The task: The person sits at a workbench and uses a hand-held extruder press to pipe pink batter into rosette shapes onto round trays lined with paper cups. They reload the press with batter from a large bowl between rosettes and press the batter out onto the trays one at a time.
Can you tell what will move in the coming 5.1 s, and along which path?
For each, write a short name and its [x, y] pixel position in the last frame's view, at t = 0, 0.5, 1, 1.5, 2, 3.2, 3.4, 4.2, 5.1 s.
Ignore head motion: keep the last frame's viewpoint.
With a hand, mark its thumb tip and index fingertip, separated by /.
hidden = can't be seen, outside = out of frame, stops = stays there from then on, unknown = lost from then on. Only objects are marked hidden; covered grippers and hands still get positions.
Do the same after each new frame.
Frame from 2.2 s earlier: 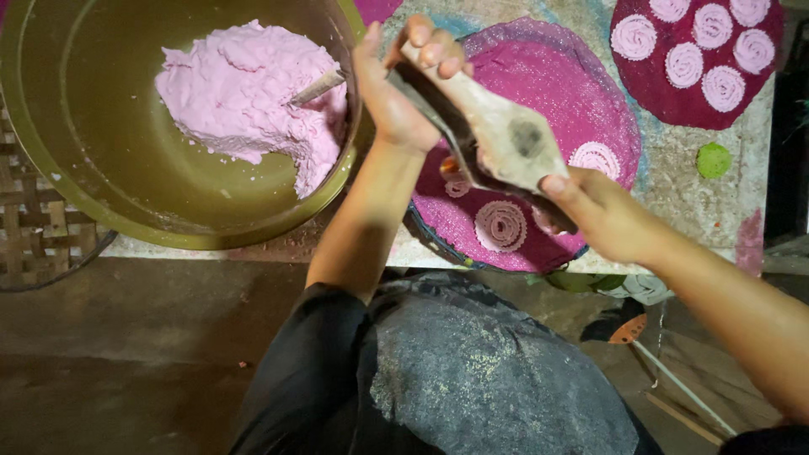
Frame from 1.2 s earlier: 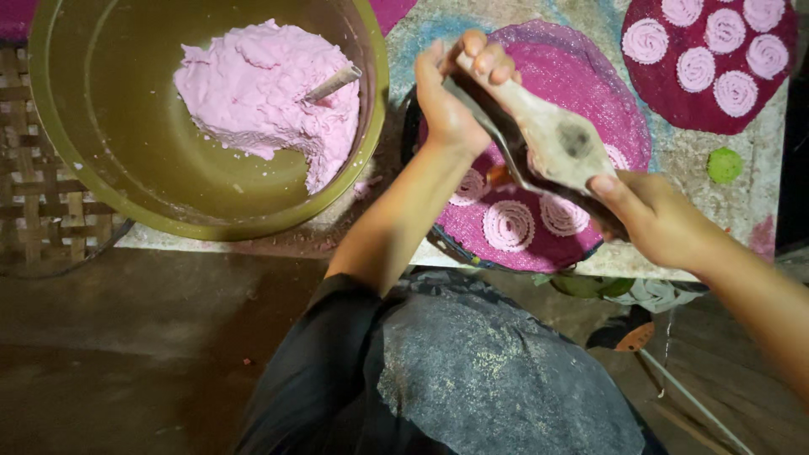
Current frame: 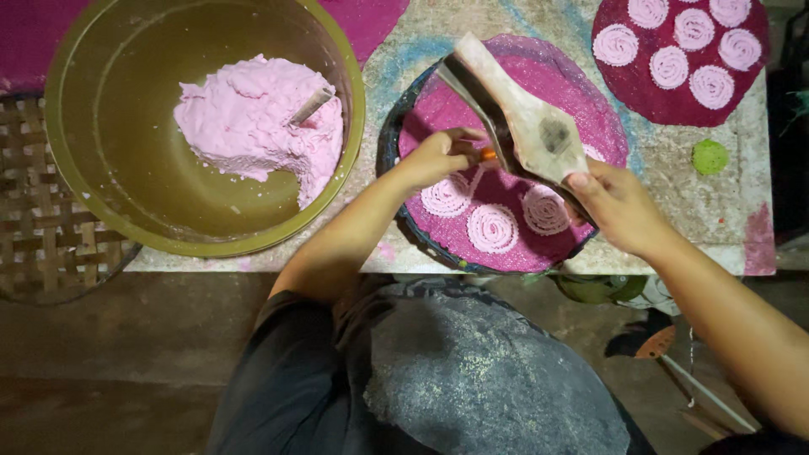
wooden hand extruder press with orange nozzle: [536, 142] [566, 141] [619, 165] [639, 169] [651, 170] [640, 182] [617, 178] [477, 133] [484, 110]
left hand: [477, 160]/[496, 133] [444, 158]/[450, 146] [427, 174]/[439, 170] [409, 154]/[429, 140] [358, 120]/[355, 112] [404, 152]/[398, 122] [404, 193]/[386, 160] [364, 53]/[402, 83] [364, 12]/[402, 48]
right hand: [572, 176]/[566, 200] [604, 188]/[565, 198] [648, 220]/[594, 192] [667, 224]/[612, 199] [678, 229]/[624, 195] [675, 236]/[614, 209] [659, 232]/[594, 219] [520, 159]/[522, 164] [530, 133]/[522, 151]

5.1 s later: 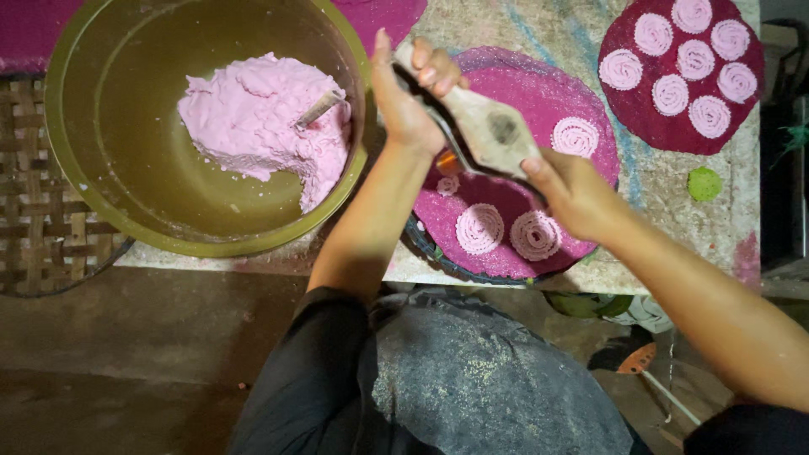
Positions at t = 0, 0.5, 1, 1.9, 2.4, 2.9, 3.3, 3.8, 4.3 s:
wooden hand extruder press with orange nozzle: [488, 134] [493, 128] [510, 126] [531, 146] [548, 134] [565, 181] [600, 182] [635, 147] [287, 289]
left hand: [379, 34]/[413, 70] [386, 25]/[420, 60] [407, 33]/[436, 62] [434, 73]/[481, 73] [474, 157]/[477, 132] [443, 164]/[451, 162] [432, 161]/[436, 156] [288, 129]/[263, 82] [272, 309]/[290, 282]
right hand: [530, 159]/[520, 174] [534, 153]/[527, 160] [547, 147]/[550, 168] [572, 177]/[576, 212] [577, 166]/[567, 195] [597, 222]/[559, 229] [632, 232]/[587, 232] [632, 211]/[601, 200] [324, 306]/[322, 227]

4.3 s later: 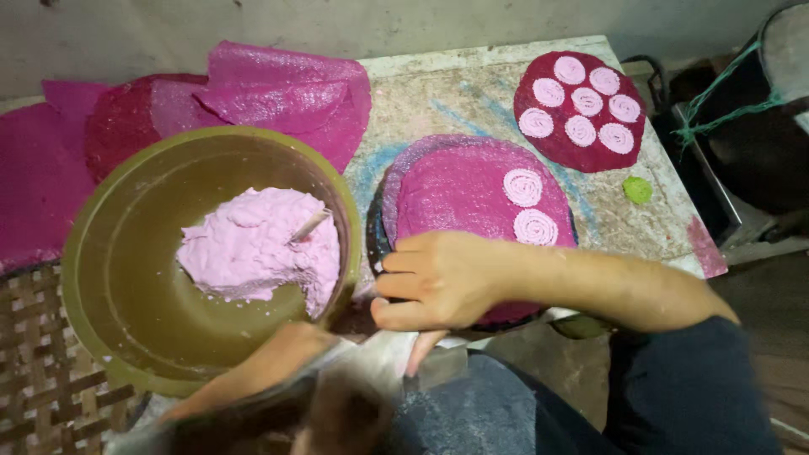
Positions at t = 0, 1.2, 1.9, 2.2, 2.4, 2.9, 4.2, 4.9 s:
wooden hand extruder press with orange nozzle: [360, 379] [191, 253] [125, 275] [128, 301] [134, 321] [122, 322] [38, 248] [58, 239]
large olive-green plastic bowl: [211, 259] [211, 259] [211, 259] [211, 259] [211, 259] [211, 259] [235, 207] [210, 211]
thin spatula stick: [308, 226] [308, 226] [308, 226] [285, 227] [287, 222] [327, 164] hidden hidden
left hand: [344, 407]/[351, 376] [216, 285]/[208, 264] [153, 268]/[110, 255] [158, 287]/[118, 274] [165, 296]/[132, 289] [156, 309]/[133, 308] [83, 244]/[59, 235] [100, 246]/[64, 226]
right hand: [406, 380]/[385, 312] [255, 263]/[227, 222] [246, 256]/[230, 246] [314, 226]/[306, 210] [339, 216]/[344, 212] [405, 173]/[392, 162] [200, 141]/[231, 166] [235, 203]/[230, 215]

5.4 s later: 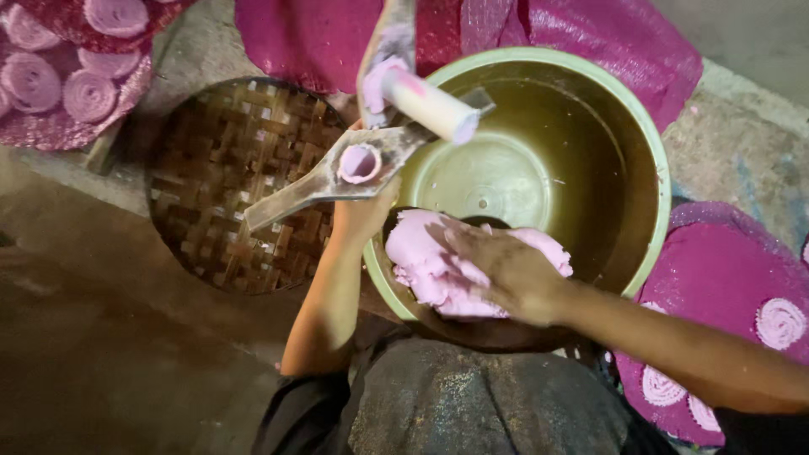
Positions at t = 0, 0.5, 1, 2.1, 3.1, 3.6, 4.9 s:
wooden hand extruder press with orange nozzle: [367, 149] [368, 131] [366, 165] [361, 140] [314, 165] [322, 165] [445, 238]
large olive-green plastic bowl: [516, 196] [511, 203] [506, 202] [496, 214] stops
lump of pink dough: [461, 265] [469, 254] [485, 240] [458, 244] [474, 247] stops
thin spatula stick: hidden hidden hidden hidden [619, 129] [674, 105] [536, 278]
left hand: [395, 163]/[372, 123] [393, 160]/[390, 138] [389, 182]/[373, 144] [384, 169]/[383, 158] [349, 178]/[349, 178] [354, 191]/[349, 180] [462, 253]/[462, 204]
right hand: [468, 276]/[457, 228] [460, 246]/[442, 192] [397, 260]/[385, 222] [469, 212]/[468, 200] [612, 152]/[614, 147] [652, 140]/[656, 134] [582, 284]/[563, 273]

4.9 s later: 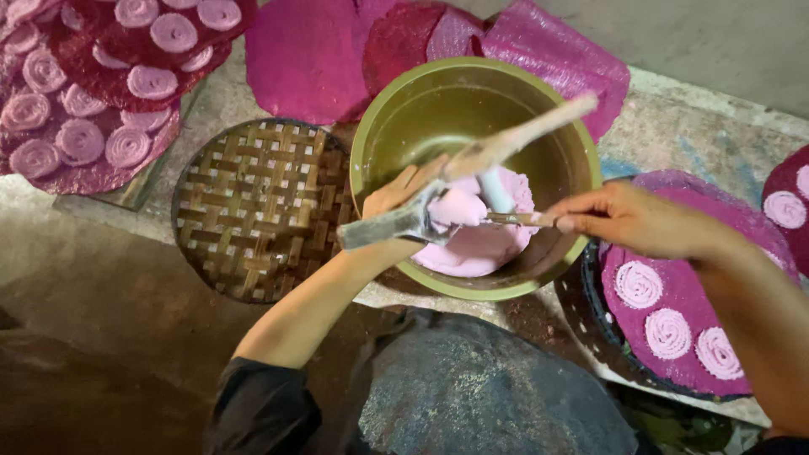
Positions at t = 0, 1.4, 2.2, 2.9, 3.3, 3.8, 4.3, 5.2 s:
wooden hand extruder press with orange nozzle: [436, 202] [434, 174] [439, 174] [418, 127] [359, 82] [584, 263] [701, 288] [806, 311]
thin spatula stick: [518, 219] [481, 187] [471, 182] [475, 161] [437, 201] [431, 213] [425, 224] [425, 224]
left hand: [453, 215]/[445, 168] [443, 197]/[440, 135] [451, 190]/[449, 140] [437, 149]/[418, 102] [387, 115]/[373, 95] [553, 298]/[567, 253] [681, 315]/[694, 258] [736, 213]/[751, 221]
right hand: [560, 221]/[544, 221] [541, 214]/[528, 191] [498, 206]/[488, 189] [488, 198]/[487, 174] [475, 234]/[458, 196] [734, 274]/outside [739, 332]/[772, 254] outside/[796, 377]

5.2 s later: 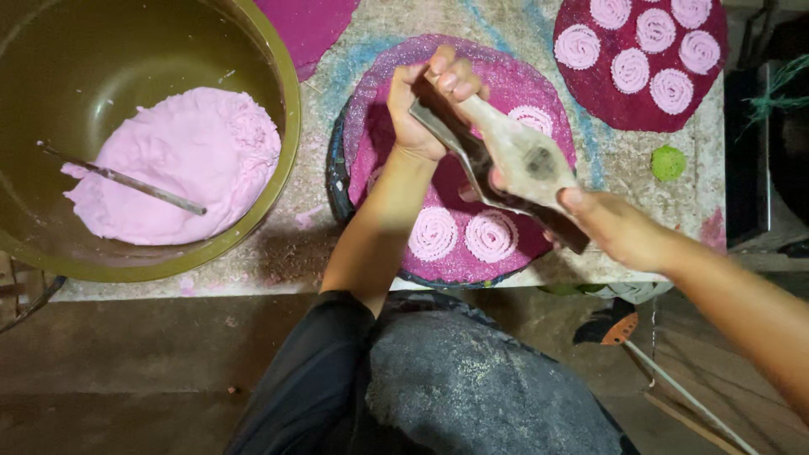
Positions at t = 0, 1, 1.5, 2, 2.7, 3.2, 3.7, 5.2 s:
wooden hand extruder press with orange nozzle: [518, 162] [519, 146] [518, 142] [546, 145] [565, 162] [581, 165] [589, 176] [682, 192]
left hand: [417, 68]/[433, 74] [404, 22]/[431, 42] [405, 16]/[439, 33] [438, 19]/[469, 37] [467, 37]/[503, 53] [492, 181]/[504, 161] [472, 160]/[483, 149] [405, 162]/[431, 128]
right hand: [569, 193]/[548, 227] [568, 184]/[550, 223] [569, 179]/[552, 220] [588, 178]/[572, 219] [613, 203]/[590, 243] [620, 207]/[583, 230] [618, 229]/[573, 222] [695, 257]/[632, 224]

